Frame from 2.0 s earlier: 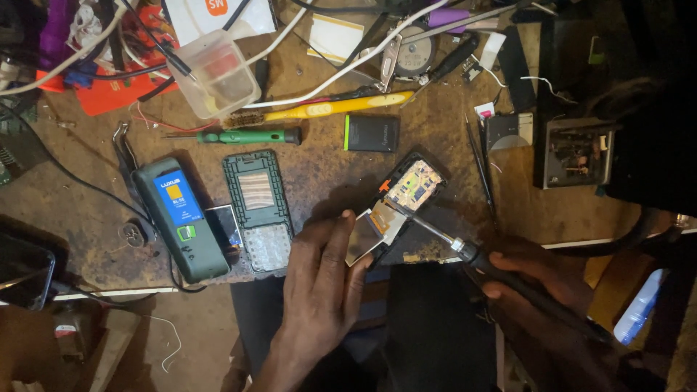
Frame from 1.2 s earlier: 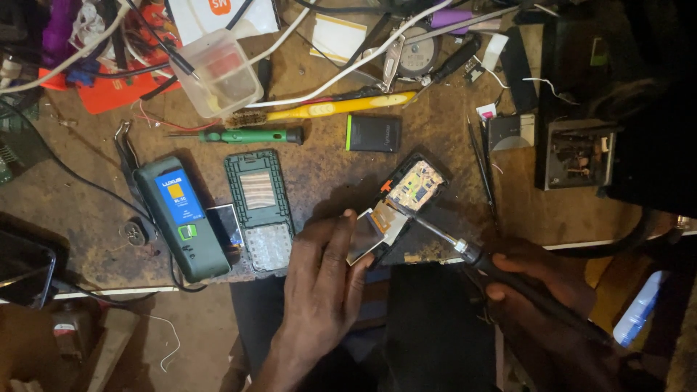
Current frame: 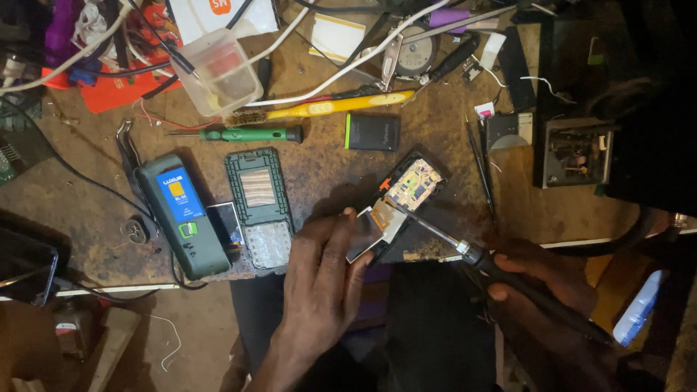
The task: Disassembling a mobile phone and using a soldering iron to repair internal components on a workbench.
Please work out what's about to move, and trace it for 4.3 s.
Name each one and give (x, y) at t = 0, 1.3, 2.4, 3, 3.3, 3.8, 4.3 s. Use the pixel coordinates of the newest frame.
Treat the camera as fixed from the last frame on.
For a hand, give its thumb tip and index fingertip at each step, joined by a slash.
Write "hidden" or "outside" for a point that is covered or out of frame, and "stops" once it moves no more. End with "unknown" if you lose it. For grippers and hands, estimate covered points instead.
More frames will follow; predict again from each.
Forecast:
soldering iron with black handle: (500, 272) (508, 276) (510, 274) (525, 274) (528, 278) stops
phone LCD screen with orange ribbon cable: (364, 235) (372, 238) (378, 237) (382, 250) stops
left hand: (367, 257)/(349, 213) (382, 259)/(361, 218) (393, 250)/(368, 222) (382, 271)/(370, 220) stops
right hand: (490, 290)/(498, 260) (505, 292)/(510, 262) (510, 293)/(515, 265) (539, 296)/(537, 264) (557, 301)/(541, 268) (561, 305)/(546, 269) (552, 301)/(541, 269)

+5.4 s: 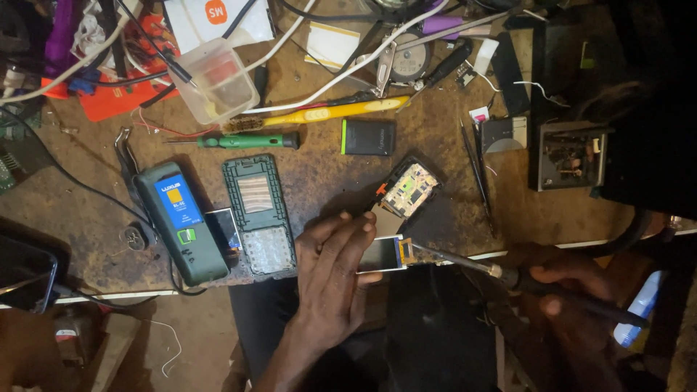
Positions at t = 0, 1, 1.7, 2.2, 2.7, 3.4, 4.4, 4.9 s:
soldering iron with black handle: (526, 282) (528, 288) (530, 276) (519, 271) (505, 274) (500, 273) (491, 270) (489, 271)
phone LCD screen with orange ribbon cable: (379, 254) (378, 254) (375, 242) (376, 235) stops
left hand: (376, 271)/(371, 226) (373, 273)/(370, 226) (390, 256)/(359, 233) (391, 250)/(360, 224) stops
right hand: (547, 305)/(539, 273) (553, 309)/(536, 278) (553, 298)/(545, 268) (530, 265)/(508, 280) (509, 296)/(516, 262) (500, 293)/(505, 265) (485, 287)/(495, 256) (483, 287)/(490, 258)

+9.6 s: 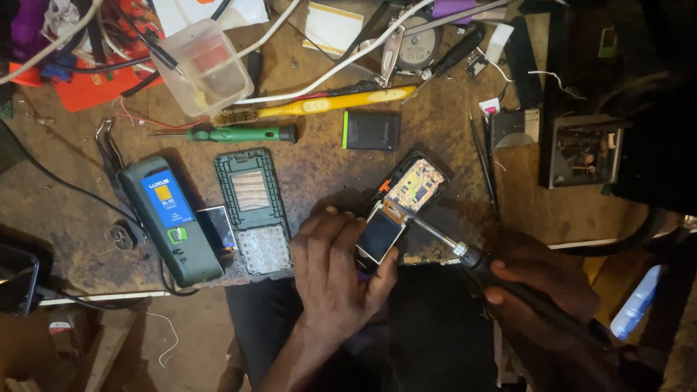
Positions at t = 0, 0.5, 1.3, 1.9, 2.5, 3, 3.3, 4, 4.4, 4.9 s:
right hand: (487, 292)/(497, 266) (483, 294)/(495, 268) (483, 292)/(498, 269) (488, 295)/(497, 266) (480, 293)/(494, 269) (482, 293)/(496, 269) (484, 297)/(494, 271) (491, 304)/(498, 276) (498, 303)/(503, 275) (504, 302)/(506, 278)

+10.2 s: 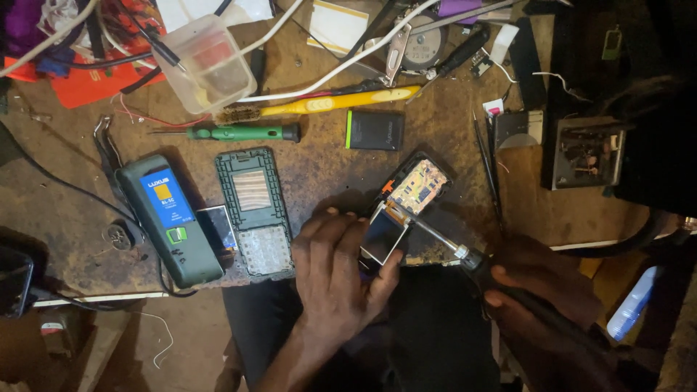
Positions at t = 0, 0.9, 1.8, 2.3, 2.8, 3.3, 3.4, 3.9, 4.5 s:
soldering iron with black handle: (498, 279) (498, 279) (501, 282) (505, 284) (509, 286) stops
right hand: (487, 298)/(496, 271) (489, 299)/(497, 270) (490, 301)/(501, 276) (499, 306)/(504, 280) (505, 305)/(511, 281) stops

